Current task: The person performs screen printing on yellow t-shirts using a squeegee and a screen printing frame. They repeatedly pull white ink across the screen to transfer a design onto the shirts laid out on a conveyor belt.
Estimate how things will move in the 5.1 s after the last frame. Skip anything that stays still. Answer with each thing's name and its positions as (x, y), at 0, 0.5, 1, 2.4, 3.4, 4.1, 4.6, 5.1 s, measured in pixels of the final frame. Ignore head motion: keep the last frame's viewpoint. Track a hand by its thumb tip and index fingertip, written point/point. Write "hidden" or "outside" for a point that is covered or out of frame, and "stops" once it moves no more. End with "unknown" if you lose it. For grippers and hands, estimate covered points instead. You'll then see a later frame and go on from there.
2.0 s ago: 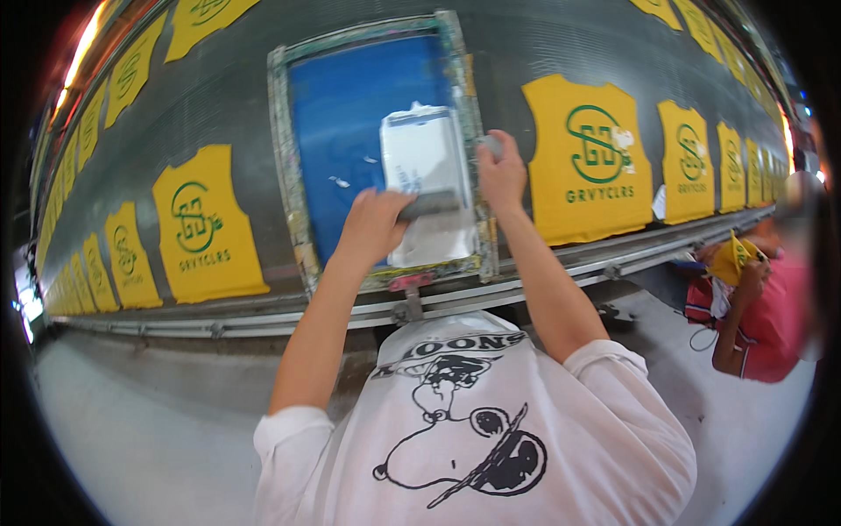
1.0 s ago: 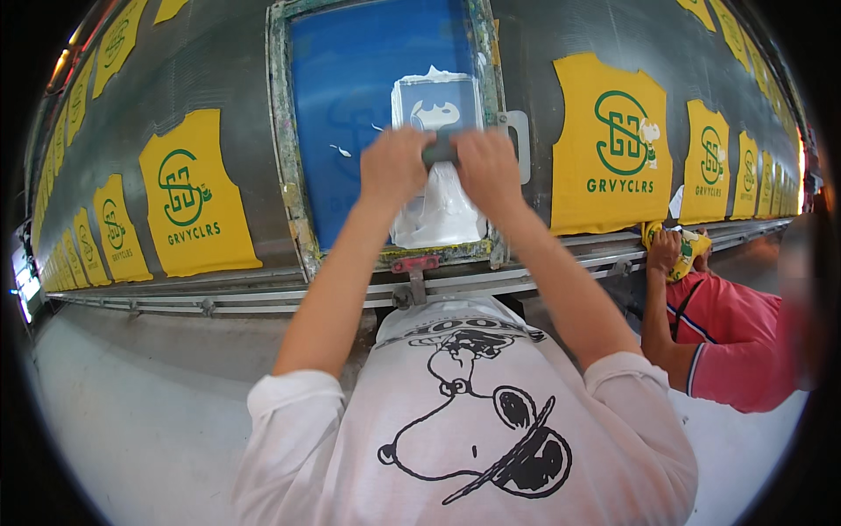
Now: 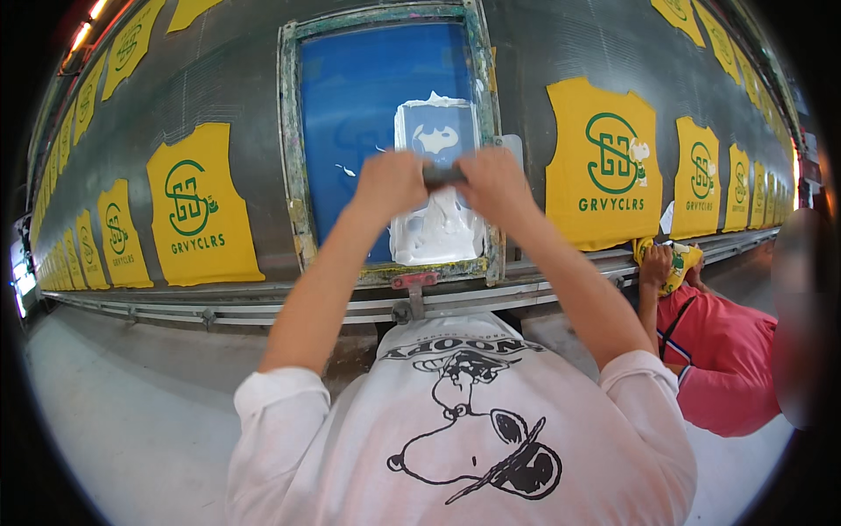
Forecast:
blue mesh screen printing frame: (390, 142) (390, 142) (392, 139) (212, 175) stops
grey squeegee: (442, 175) (445, 218) (431, 110) (240, 245) (243, 181) (241, 182) (230, 140) (243, 236)
left hand: (442, 187)/(426, 176) (432, 221)/(439, 207) (423, 125)/(421, 116) (231, 256)/(236, 236) (238, 188)/(241, 174) (238, 190)/(239, 176) (232, 150)/(231, 144) (242, 243)/(244, 231)
right hand: (458, 183)/(462, 172) (456, 224)/(461, 211) (505, 139)/(509, 132) (273, 168)/(287, 153) (249, 187)/(247, 180) (249, 185)/(244, 179) (237, 148)/(236, 137) (244, 240)/(247, 224)

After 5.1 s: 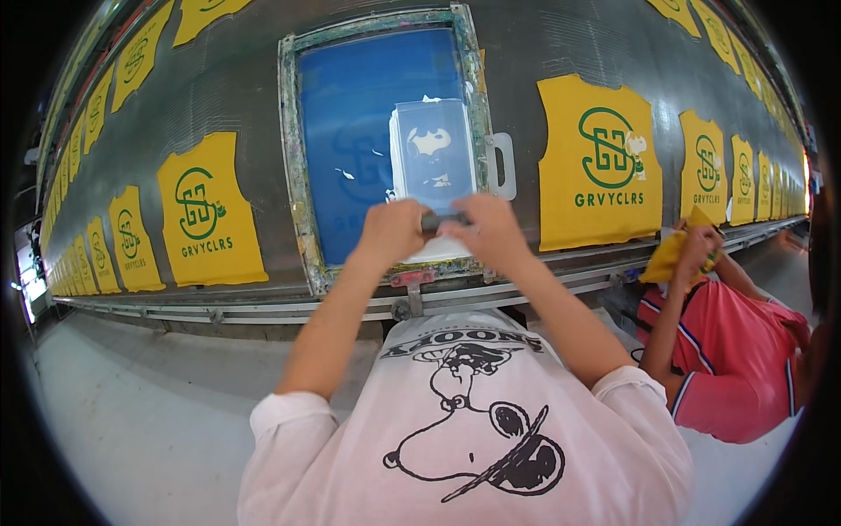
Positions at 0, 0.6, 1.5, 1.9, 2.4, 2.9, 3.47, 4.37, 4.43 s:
blue mesh screen printing frame: (388, 145) (389, 141) (223, 183) (230, 183) (221, 191) stops
grey squeegee: (442, 224) (434, 179) (244, 268) (225, 216) (215, 163) (235, 256) (233, 205) (242, 266) (242, 268)
left hand: (432, 233)/(431, 218) (409, 198)/(430, 173) (233, 290)/(235, 264) (216, 226)/(222, 212) (222, 171)/(224, 159) (228, 262)/(229, 243) (232, 212)/(232, 198) (237, 265)/(240, 249) (238, 272)/(242, 258)
right hand: (452, 227)/(462, 207) (498, 134)/(503, 126) (262, 182)/(277, 168) (267, 181)/(278, 167) (207, 180)/(212, 155) (236, 266)/(235, 259) (239, 211)/(236, 205) (249, 265)/(242, 257) (247, 273)/(242, 263)

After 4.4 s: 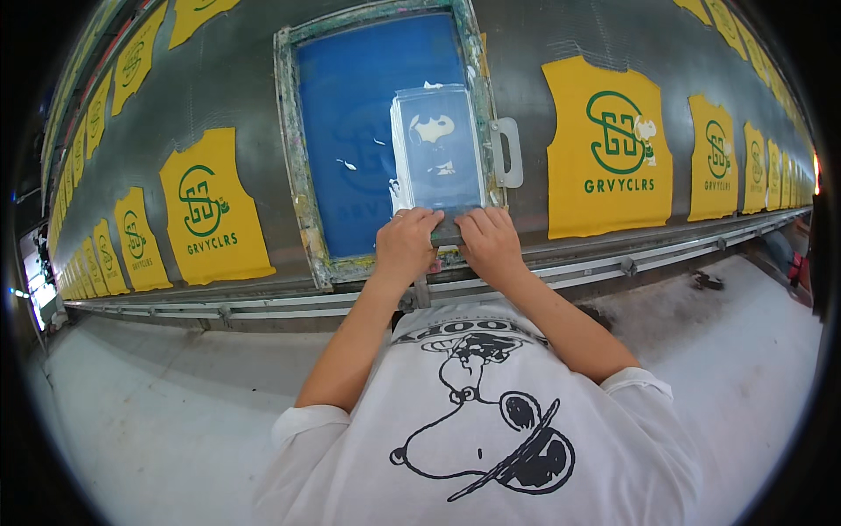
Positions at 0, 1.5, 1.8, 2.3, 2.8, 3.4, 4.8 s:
blue mesh screen printing frame: (388, 137) (255, 171) (217, 181) (220, 179) (208, 190) stops
grey squeegee: (447, 227) (294, 249) (252, 264) (225, 154) (234, 151) (232, 175) (247, 252)
left hand: (432, 234)/(439, 217) (288, 268)/(285, 238) (246, 276)/(244, 254) (218, 169)/(223, 153) (232, 163)/(235, 154) (231, 191)/(234, 181) (241, 266)/(239, 245)
right hand: (460, 232)/(461, 219) (328, 137)/(342, 124) (270, 161)/(283, 147) (269, 169)/(285, 153) (238, 159)/(232, 150) (234, 184)/(235, 176) (242, 245)/(248, 224)

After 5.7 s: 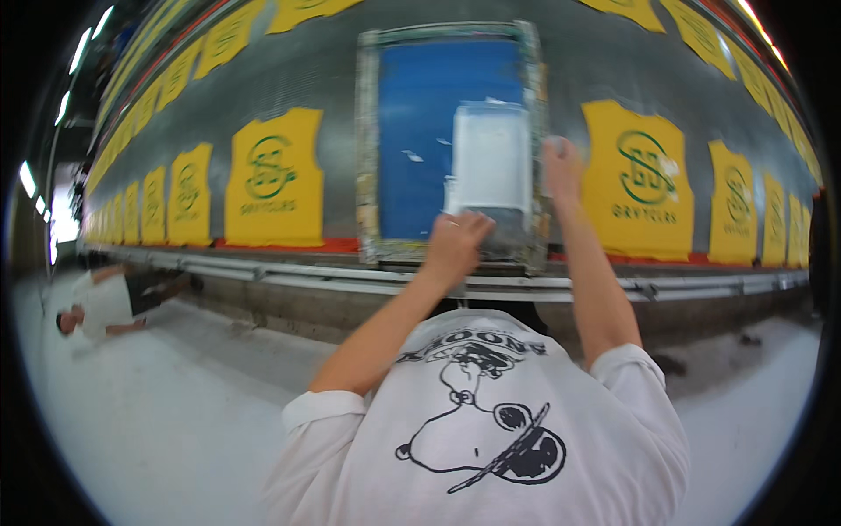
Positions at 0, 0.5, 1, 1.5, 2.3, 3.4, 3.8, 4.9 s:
blue mesh screen printing frame: (452, 142) (327, 150) (277, 158) (276, 160) (276, 160) (276, 160) (276, 160) (271, 154)
grey squeegee: (491, 227) (361, 226) (286, 217) (303, 129) (298, 162) (301, 164) (296, 213) (297, 214)
left hand: (474, 244)/(488, 216) (348, 248)/(353, 218) (278, 225)/(282, 209) (296, 139)/(299, 133) (293, 173)/(297, 167) (295, 170)/(299, 158) (289, 218)/(293, 207) (280, 233)/(290, 211)
right hand: (546, 142)/(556, 140) (417, 137)/(428, 131) (333, 154)/(349, 143) (321, 143)/(337, 127) (301, 169)/(299, 157) (307, 170)/(302, 158) (309, 196)/(319, 180) (329, 145)/(340, 137)

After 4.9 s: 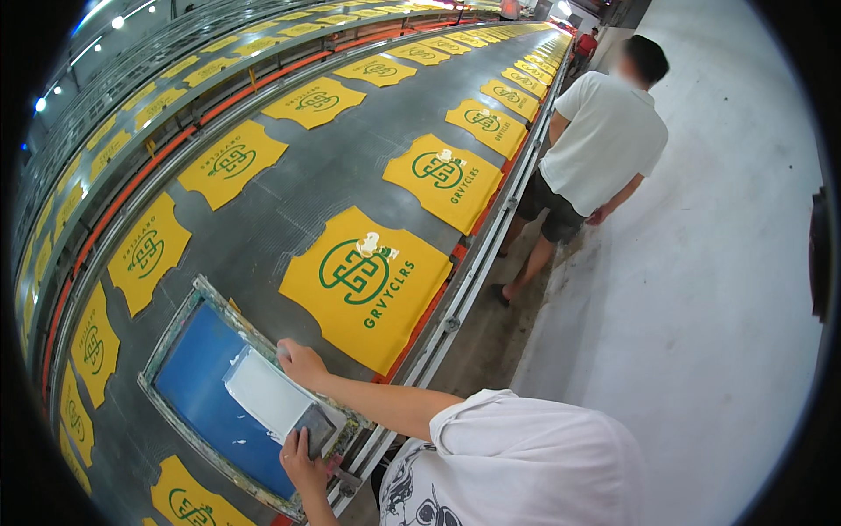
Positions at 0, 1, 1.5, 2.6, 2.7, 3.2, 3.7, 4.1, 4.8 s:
blue mesh screen printing frame: (244, 398) (241, 395) (245, 400) (276, 391) (276, 391) (242, 430) (187, 469) (184, 466) (203, 465)
grey squeegee: (309, 431) (317, 441) (311, 442) (308, 424) (305, 433) (305, 436) (264, 483) (247, 501) (257, 491)
left hand: (313, 459)/(301, 433) (336, 460)/(310, 445) (323, 466)/(304, 444) (311, 444)/(302, 432) (310, 448)/(300, 437) (316, 457)/(298, 433) (282, 502)/(257, 482) (255, 523)/(240, 501) (267, 508)/(253, 490)
right hand: (278, 356)/(278, 345) (278, 356)/(279, 346) (277, 358)/(281, 348) (415, 319)/(415, 318) (387, 322)/(386, 320) (281, 345)/(286, 332) (227, 373)/(234, 363) (225, 416)/(230, 411) (224, 416)/(229, 407)

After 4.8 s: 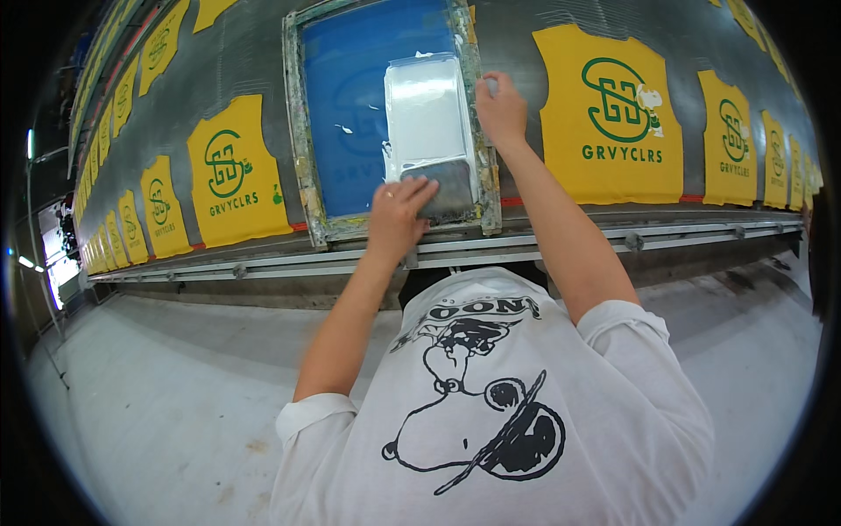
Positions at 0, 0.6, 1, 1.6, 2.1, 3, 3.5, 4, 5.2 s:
blue mesh screen printing frame: (389, 112) (389, 104) (387, 102) (387, 102) (387, 102) (387, 102) (391, 102) (387, 96) (248, 154)
grey squeegee: (436, 187) (432, 69) (425, 61) (428, 90) (436, 171) (440, 175) (426, 68) (438, 187) (250, 195)
left hand: (421, 213)/(436, 183) (417, 81)/(425, 63) (421, 72)/(419, 63) (427, 104)/(420, 97) (427, 175)/(430, 158) (422, 202)/(433, 168) (411, 83)/(421, 70) (426, 216)/(436, 182) (241, 208)/(242, 190)
right hand: (480, 82)/(488, 79) (488, 88)/(500, 84) (432, 69)/(436, 56) (444, 96)/(444, 86) (452, 168)/(449, 160) (474, 139)/(492, 119) (495, 82)/(504, 82) (495, 70)/(508, 63) (280, 131)/(295, 119)

